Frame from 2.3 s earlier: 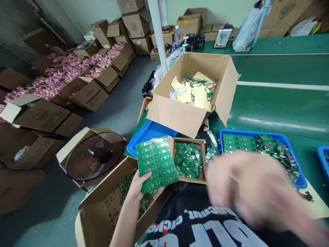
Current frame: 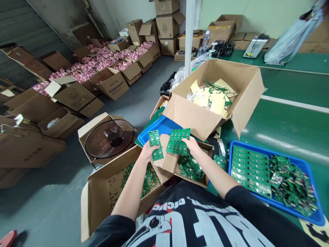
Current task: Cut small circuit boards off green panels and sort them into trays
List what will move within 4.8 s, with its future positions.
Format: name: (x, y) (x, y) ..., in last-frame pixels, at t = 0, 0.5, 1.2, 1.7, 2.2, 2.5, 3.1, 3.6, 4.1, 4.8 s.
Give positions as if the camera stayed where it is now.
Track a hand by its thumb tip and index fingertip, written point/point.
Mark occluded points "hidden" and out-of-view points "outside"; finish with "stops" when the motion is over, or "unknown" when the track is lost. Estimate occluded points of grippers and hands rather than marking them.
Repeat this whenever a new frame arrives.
green circuit board panel: (178, 141) (165, 143) (155, 140) stops
green circuit board strip: (156, 145) (163, 159) (165, 155) (170, 147) (170, 148) (175, 145) (178, 145) (179, 143) (175, 139) (168, 144)
left hand: (162, 146)/(158, 142) (171, 158)/(171, 150) (170, 153)/(167, 155) (167, 142)/(166, 141) (172, 141)/(170, 142) (172, 139)/(173, 140) (172, 137)/(170, 137) (175, 136)/(175, 139) (173, 135)/(174, 138) (171, 135)/(169, 134)
right hand: (181, 139)/(180, 138) (171, 140)/(173, 140) (167, 145)/(172, 143) (170, 146)/(173, 145) (171, 139)/(174, 141) (179, 137)/(180, 143) (185, 137)/(185, 143) (179, 135)/(179, 139) (174, 134)/(176, 138) (174, 132)/(174, 132)

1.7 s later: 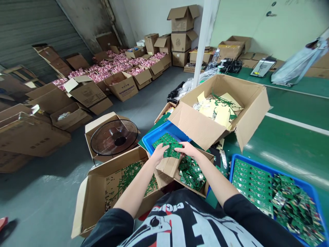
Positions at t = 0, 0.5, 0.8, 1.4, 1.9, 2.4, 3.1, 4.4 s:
green circuit board strip: (173, 150) (174, 151) (178, 149) (181, 150) (182, 148) (178, 144) (172, 148) hidden
left hand: (171, 145)/(170, 145) (176, 145)/(174, 146) (176, 143)/(176, 145) (175, 142)/(174, 142) (179, 141)/(179, 144) (178, 139)/(178, 143) (175, 140)/(173, 139) (173, 141)/(174, 145)
right hand: (173, 150)/(176, 149) (175, 143)/(177, 145) (183, 142)/(184, 148) (188, 143)/(188, 148) (183, 140)/(183, 144) (178, 139)/(180, 143) (179, 137)/(178, 137) (175, 140)/(174, 145)

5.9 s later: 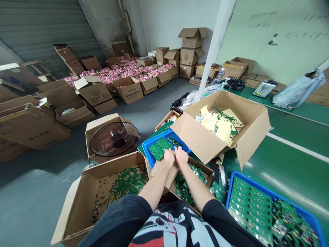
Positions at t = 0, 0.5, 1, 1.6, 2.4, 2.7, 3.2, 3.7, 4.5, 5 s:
green circuit board panel: (160, 148) (161, 146) (163, 149) (166, 154) (168, 158) (167, 158) (155, 154) (157, 149) stops
green circuit board strip: hidden hidden hidden hidden hidden hidden (168, 155) (164, 162) (168, 158) (168, 160)

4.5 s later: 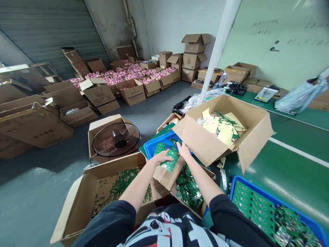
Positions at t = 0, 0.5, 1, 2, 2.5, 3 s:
green circuit board strip: (170, 159) (170, 162) (171, 158) (176, 155) (174, 154) (180, 148)
left hand: (175, 160)/(174, 157) (176, 161)/(174, 158) (172, 160)/(171, 157) (168, 155)/(166, 154) (172, 148)/(172, 151) unknown
right hand: (178, 143)/(179, 144) (170, 151)/(174, 156) (172, 148)/(174, 154) (178, 148)/(177, 153) (175, 148)/(173, 152) (184, 146)/(177, 151)

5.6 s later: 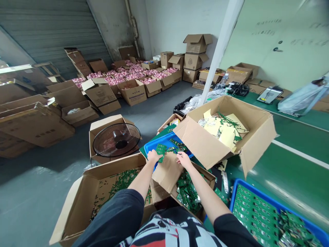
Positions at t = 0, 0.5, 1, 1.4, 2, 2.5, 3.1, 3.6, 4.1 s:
green circuit board panel: (161, 152) (165, 161) (165, 170) (166, 166) (167, 167) (168, 162) (168, 161) (164, 159) (167, 158)
left hand: (160, 152)/(156, 151) (167, 160)/(165, 155) (172, 163)/(170, 163) (172, 166)/(172, 160) (172, 163)/(170, 161) (173, 160)/(170, 156) (170, 153)/(171, 154) (169, 153)/(166, 153) (167, 150)/(167, 153)
right hand: (177, 155)/(176, 153) (172, 150)/(171, 153) (171, 155)/(173, 155) (174, 147)/(177, 148) (172, 152)/(174, 153) (169, 151)/(171, 157) (170, 152)/(173, 152) (166, 150)/(167, 157) (169, 150)/(169, 155)

